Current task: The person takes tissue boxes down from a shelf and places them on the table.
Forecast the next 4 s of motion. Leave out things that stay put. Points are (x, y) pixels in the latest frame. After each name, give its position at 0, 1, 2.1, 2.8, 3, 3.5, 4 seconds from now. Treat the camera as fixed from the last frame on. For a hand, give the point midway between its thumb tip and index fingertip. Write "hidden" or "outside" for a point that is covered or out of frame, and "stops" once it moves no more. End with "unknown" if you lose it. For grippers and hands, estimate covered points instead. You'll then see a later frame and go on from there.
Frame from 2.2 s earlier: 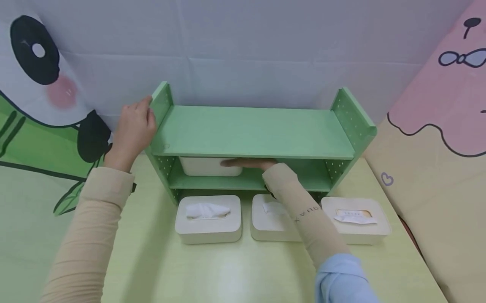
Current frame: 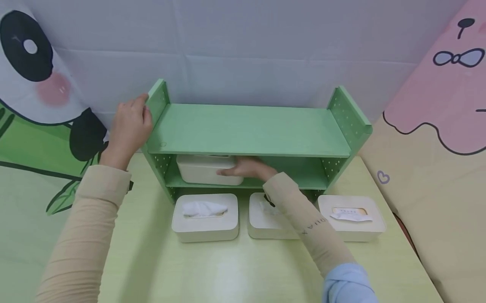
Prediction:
white tissue box: (210, 166) (220, 177) (231, 218) (231, 254) (232, 256) stops
right hand: (217, 160) (226, 176) (240, 221) (239, 257) (240, 259) stops

